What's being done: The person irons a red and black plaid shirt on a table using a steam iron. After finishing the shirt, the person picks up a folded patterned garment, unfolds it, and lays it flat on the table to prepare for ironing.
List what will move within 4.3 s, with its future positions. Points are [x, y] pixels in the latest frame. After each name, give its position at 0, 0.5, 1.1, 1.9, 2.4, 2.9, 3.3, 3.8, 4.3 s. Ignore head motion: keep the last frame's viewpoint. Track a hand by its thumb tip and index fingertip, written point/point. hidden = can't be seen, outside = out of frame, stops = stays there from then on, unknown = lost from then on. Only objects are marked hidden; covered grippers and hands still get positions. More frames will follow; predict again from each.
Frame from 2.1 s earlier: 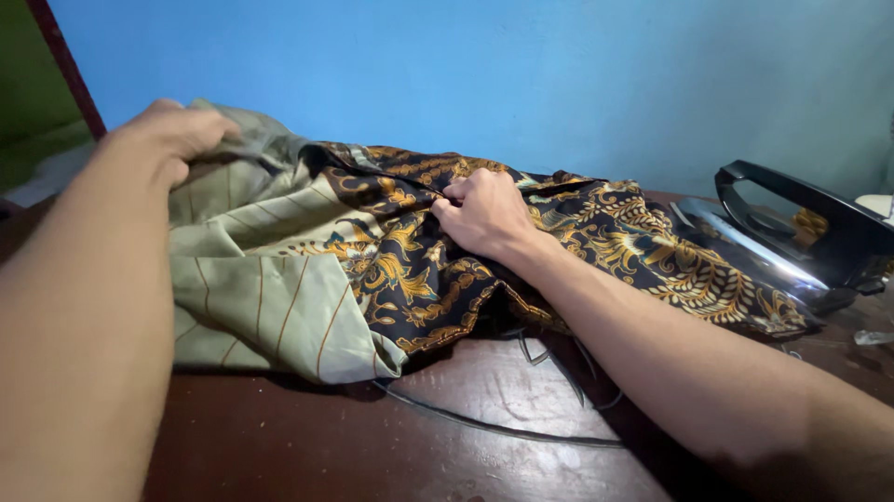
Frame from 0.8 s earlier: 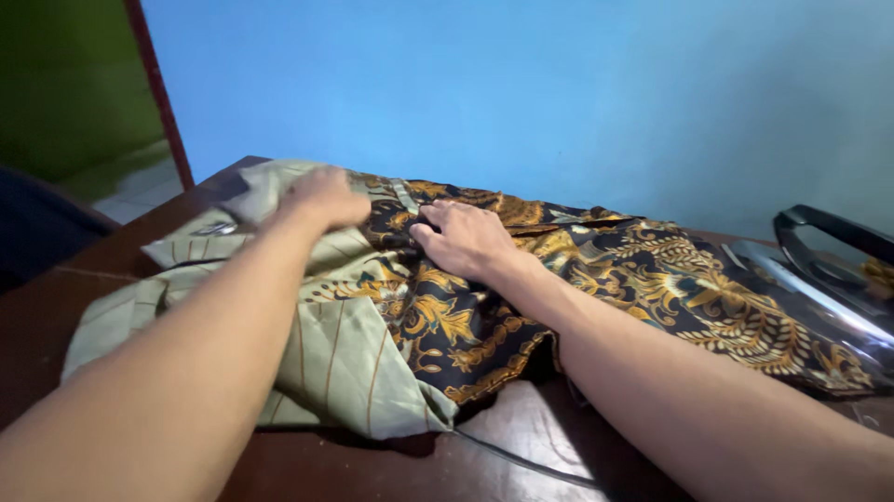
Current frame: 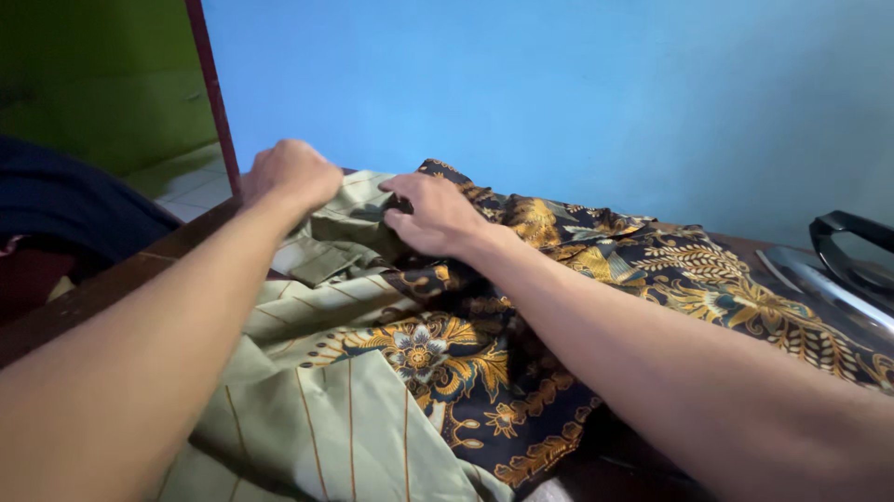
black, gold and green batik shirt: [475, 328] [464, 331] [470, 325] [486, 317] [480, 312] [462, 293] [466, 243] [488, 268] [454, 256]
black and chrome iron: [852, 279] [852, 279] [852, 279] [852, 279] [852, 279] [852, 279] [852, 279] outside outside
left hand: [325, 181]/[316, 182] [332, 165]/[335, 178] [317, 152]/[341, 167] [422, 235]/[388, 216] [483, 231]/[457, 227] [473, 240]/[461, 209] [641, 266]/[614, 242] [709, 285]/[678, 249] [621, 209]/[620, 213]
right hand: [390, 212]/[386, 185] [376, 231]/[378, 209] [395, 215]/[403, 234] [508, 163]/[499, 157] [614, 238]/[620, 239] [695, 239]/[707, 253] [766, 254]/[761, 239] [860, 253]/[874, 235] [749, 236]/[769, 234]

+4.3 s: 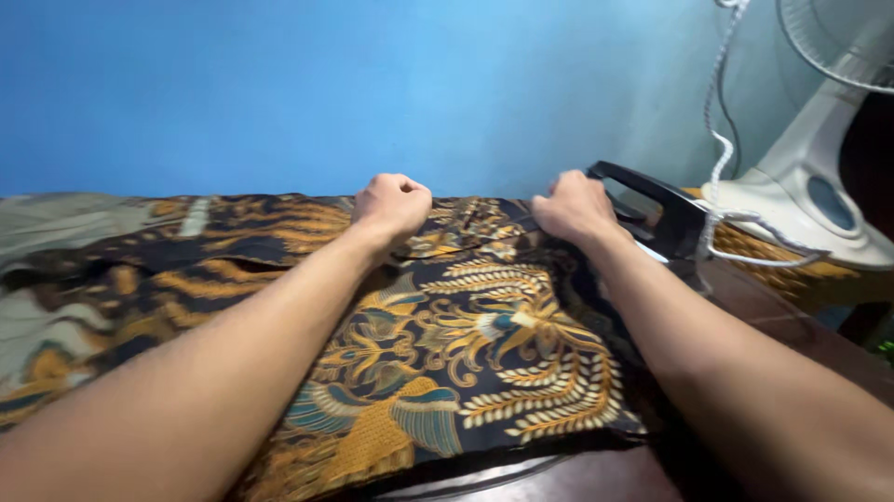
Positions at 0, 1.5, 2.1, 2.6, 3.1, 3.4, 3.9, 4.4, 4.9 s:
black, gold and green batik shirt: [244, 279] [241, 288] [254, 314] [240, 318] [269, 319] [215, 334] [229, 281] [302, 242] [231, 332]
left hand: [417, 195]/[423, 198] [405, 248]/[384, 219] [205, 250]/[177, 235] [147, 264]/[106, 231] outside outside outside outside outside
right hand: [542, 201]/[560, 197] [573, 196]/[585, 201] [405, 242]/[436, 225] [418, 242]/[446, 227] [213, 247]/[247, 217] [137, 280]/[175, 241] outside unknown

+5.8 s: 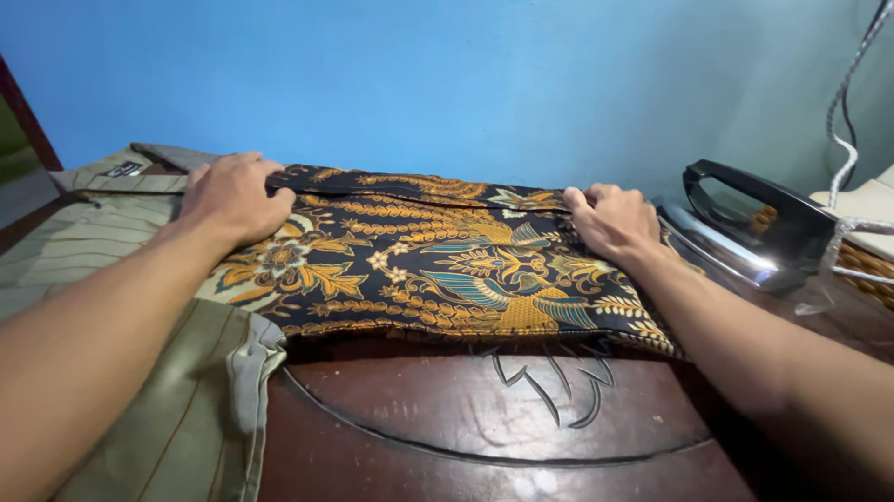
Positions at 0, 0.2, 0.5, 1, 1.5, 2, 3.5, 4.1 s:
black, gold and green batik shirt: [384, 258] [375, 263] [381, 257] [428, 244] [406, 251] [388, 249] [394, 268] [389, 276]
left hand: [291, 192]/[279, 165] [276, 200]/[277, 186] [342, 237]/[346, 224] [383, 304]/[396, 284] [249, 320]/[268, 310] [312, 190]/[307, 172] [314, 200]/[298, 177] [347, 182]/[321, 157]
right hand: [569, 190]/[585, 199] [581, 190]/[587, 201] [558, 229]/[557, 215] [608, 321]/[594, 296] [747, 307]/[733, 298] [553, 222]/[573, 188] [534, 218]/[548, 223] [476, 197]/[504, 176]

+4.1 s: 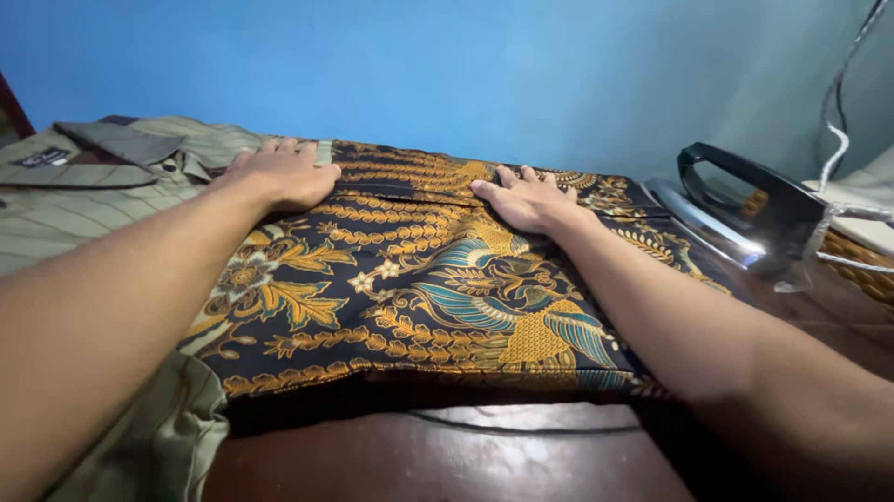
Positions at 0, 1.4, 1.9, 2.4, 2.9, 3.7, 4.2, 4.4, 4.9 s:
left hand: [335, 166]/[307, 138] [332, 175]/[310, 145] [333, 168]/[313, 140] [319, 166]/[304, 157] [312, 170]/[289, 140] [303, 165]/[282, 141] [302, 168]/[276, 139] [288, 151]/[262, 131] [130, 131]/[144, 111]
right hand: [475, 185]/[503, 164] [481, 195]/[513, 175] [484, 181]/[518, 171] [487, 177]/[520, 163] [488, 190]/[517, 171] [487, 181]/[516, 168] [494, 189]/[526, 170] [488, 185]/[513, 178] [231, 146]/[234, 119]

